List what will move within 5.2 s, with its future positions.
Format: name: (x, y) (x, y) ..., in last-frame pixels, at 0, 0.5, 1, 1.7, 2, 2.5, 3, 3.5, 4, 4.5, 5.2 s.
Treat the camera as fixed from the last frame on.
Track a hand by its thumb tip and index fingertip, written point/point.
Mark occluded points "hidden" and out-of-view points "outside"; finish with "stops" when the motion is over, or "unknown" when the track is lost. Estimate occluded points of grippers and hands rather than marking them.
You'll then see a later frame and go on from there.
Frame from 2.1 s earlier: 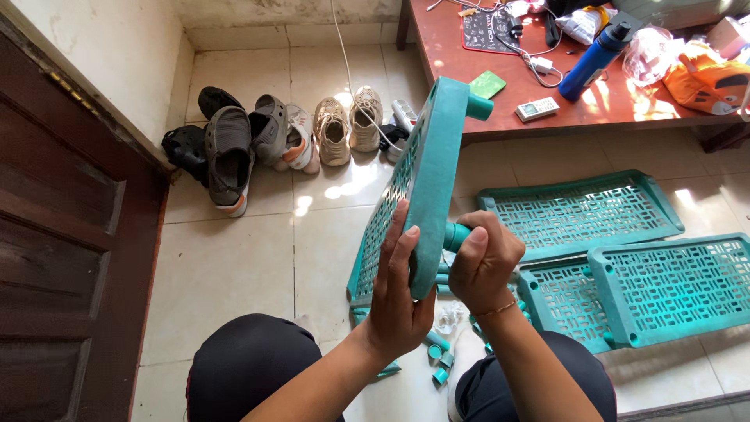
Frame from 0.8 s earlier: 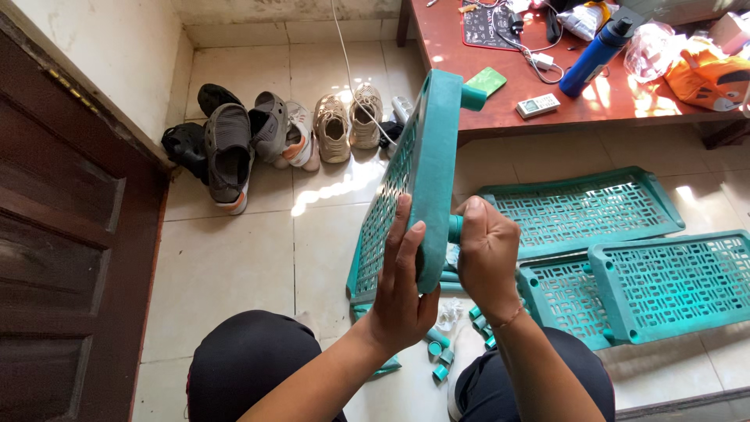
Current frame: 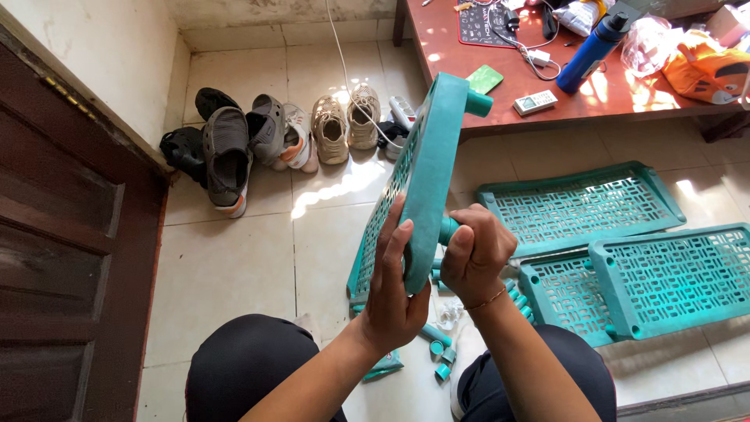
teal plastic lattice shelf panel: (415, 193) (408, 190) (397, 155) (383, 149) (385, 151) (385, 146) (407, 157) (397, 174) (405, 180) (400, 179) (384, 161)
teal plastic foot cap: (450, 231) (447, 228) (421, 203) (400, 193) (403, 199) (397, 192) (414, 208) (412, 217) (412, 219) (412, 219) (407, 213)
left hand: (418, 270)/(410, 224) (420, 265)/(409, 223) (381, 232)/(365, 184) (373, 233)/(340, 180) (371, 242)/(334, 178) (372, 242)/(339, 176) (376, 253)/(346, 184) (380, 263)/(349, 200) (375, 266)/(352, 200) (380, 265)/(348, 202) (368, 254)/(337, 190)
right hand: (462, 226)/(458, 220) (462, 196)/(449, 224) (461, 199)/(447, 210) (443, 233)/(447, 239) (413, 213)/(427, 174) (413, 166)/(401, 186) (401, 211)/(417, 189) (429, 191)/(416, 213) (413, 211)/(421, 203) (427, 195)/(418, 216) (484, 208)/(460, 199)

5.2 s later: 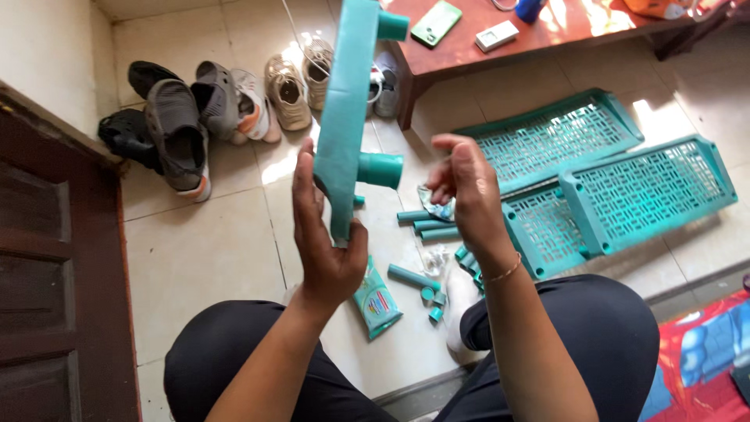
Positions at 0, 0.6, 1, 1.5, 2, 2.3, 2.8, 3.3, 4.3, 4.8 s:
teal plastic lattice shelf panel: (348, 117) (350, 123) (334, 136) stops
teal plastic foot cap: (382, 170) (363, 158) (349, 181) stops
teal plastic foot cap: (428, 293) (428, 293) (428, 293) (428, 293) hidden hidden hidden (423, 211) (434, 225) (441, 233)
crumpled white wet wipe: (436, 261) (436, 261) (436, 261) (433, 254) (421, 264) (413, 270) (399, 281) (463, 232) (439, 211) (489, 198)
left hand: (347, 220)/(301, 155) (355, 201)/(274, 152) (453, 288)/(474, 265) (423, 269)/(430, 250) (432, 263)/(439, 240) (436, 261)/(445, 235) (426, 235)/(423, 214) (442, 222)/(436, 197) (427, 207)/(437, 195) (426, 209)/(448, 221)
right hand: (462, 152)/(435, 147) (428, 274)/(430, 274) (435, 277)/(434, 260) (428, 260)/(439, 245) (416, 287)/(426, 282) (421, 284)/(422, 284) (397, 260)/(407, 261) (453, 210)/(448, 207) (442, 210)/(438, 194) (497, 192)/(486, 176)

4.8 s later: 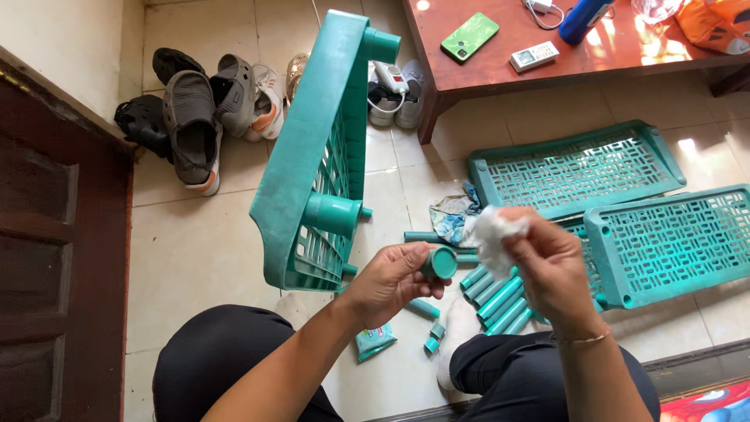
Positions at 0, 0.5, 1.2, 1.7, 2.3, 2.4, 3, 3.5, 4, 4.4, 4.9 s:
teal plastic foot cap: (441, 264) (448, 274) (446, 270) (458, 266) (442, 268) (446, 257) (446, 264) (453, 262) (424, 261) (426, 258) (440, 255)
crumpled white wet wipe: (495, 238) (453, 261) (466, 276) (513, 249) (460, 275) (467, 309) (462, 262) (498, 233) (430, 249) (441, 256) (490, 251)
left hand: (422, 245)/(444, 261) (437, 263)/(440, 261) (449, 285)/(437, 266) (437, 262)/(448, 252) (436, 258)/(443, 249) (433, 254)/(443, 248) (440, 262)/(447, 256) (452, 274)/(451, 249) (434, 271)/(432, 252) (438, 268)/(437, 254) (435, 266)/(437, 244)
right hand: (501, 239)/(492, 218) (456, 261)/(445, 253) (459, 272)/(465, 282) (521, 233)/(509, 224) (466, 292)/(459, 283) (480, 298)/(472, 293) (463, 277)/(460, 261) (517, 237)/(502, 225) (436, 282)/(437, 237) (436, 286)/(438, 244) (489, 256)/(484, 238)

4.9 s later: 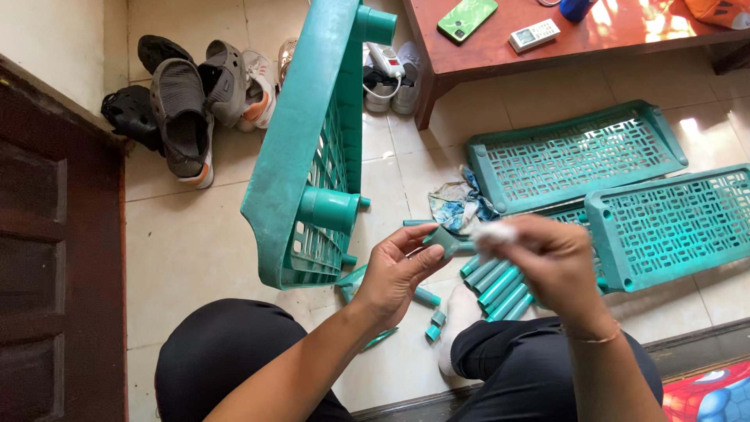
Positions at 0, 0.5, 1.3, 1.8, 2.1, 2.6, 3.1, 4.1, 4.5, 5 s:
teal plastic foot cap: (442, 243) (430, 234) (413, 238) (426, 235) (427, 236) (443, 239) (450, 262) (445, 241) (437, 251) (436, 262)
crumpled white wet wipe: (492, 237) (449, 247) (430, 245) (490, 233) (449, 244) (469, 231) (452, 230) (450, 232) (434, 241) (444, 247)
left hand: (437, 253)/(438, 231) (433, 249)/(439, 225) (426, 245)/(429, 225) (419, 236)/(425, 222) (431, 247)/(436, 227) (432, 249)/(442, 230) (445, 269)/(454, 246) (430, 250)/(445, 246) (447, 264)/(427, 233) (443, 263)/(446, 243)
right hand: (492, 242)/(486, 224) (441, 252)/(440, 232) (424, 263)/(431, 229) (493, 228)/(484, 219) (451, 254)/(448, 238) (466, 226)/(455, 219) (457, 229)/(435, 233) (440, 251)/(437, 228) (457, 231)/(427, 252) (451, 225)/(450, 256)

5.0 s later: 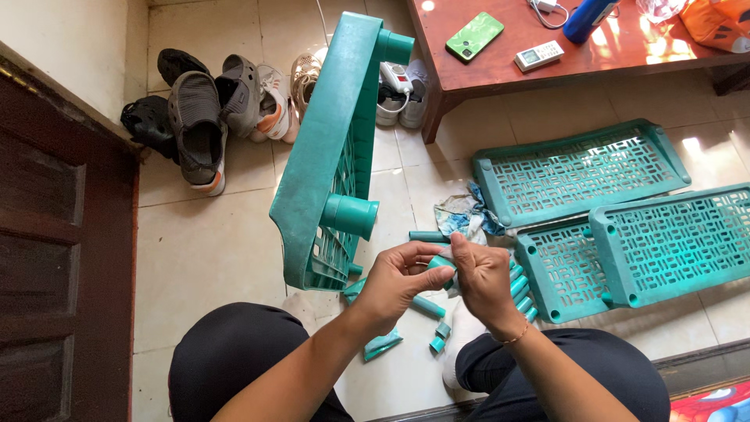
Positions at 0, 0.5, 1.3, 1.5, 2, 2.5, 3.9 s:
teal plastic foot cap: (442, 270) (438, 239) (444, 257) (445, 261) (448, 272) (439, 246) (431, 249)
crumpled white wet wipe: (450, 256) (455, 279) (437, 261) (437, 257) (464, 301) (502, 251) (441, 288)
left hand: (449, 271)/(452, 252) (430, 243)/(439, 241) (431, 253)/(447, 258) (431, 256)/(446, 255) (442, 289)/(452, 257) (439, 261)/(442, 234) (433, 266)/(435, 240)
right hand: (457, 233)/(455, 265) (442, 251)/(443, 272) (455, 271)/(437, 237) (456, 272)/(444, 235) (454, 276)/(435, 269) (502, 231)/(491, 223) (439, 268)/(445, 267)

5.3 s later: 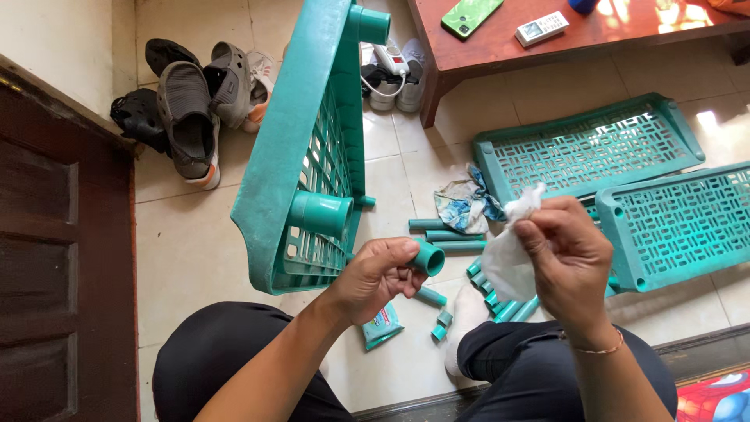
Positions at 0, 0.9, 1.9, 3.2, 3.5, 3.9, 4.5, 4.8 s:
teal plastic foot cap: (428, 258) (437, 265) (424, 248) (438, 278) (443, 283) (448, 303) (453, 333) (461, 362)
crumpled white wet wipe: (511, 249) (448, 295) (505, 246) (490, 262) (485, 266) (451, 290) (484, 337) (479, 318)
left hand: (410, 244)/(427, 263) (443, 288)/(438, 245) (407, 248)/(438, 226) (419, 267)/(461, 261) (426, 280)/(456, 258) (436, 285)/(444, 262) (440, 311)/(455, 326) (460, 343)/(466, 358)
right hand: (513, 227)/(516, 221) (445, 262)/(443, 263) (515, 227)/(498, 213) (501, 240)/(486, 229) (500, 247)/(483, 233) (452, 279)/(437, 276) (433, 294)/(429, 303) (445, 288)/(443, 294)

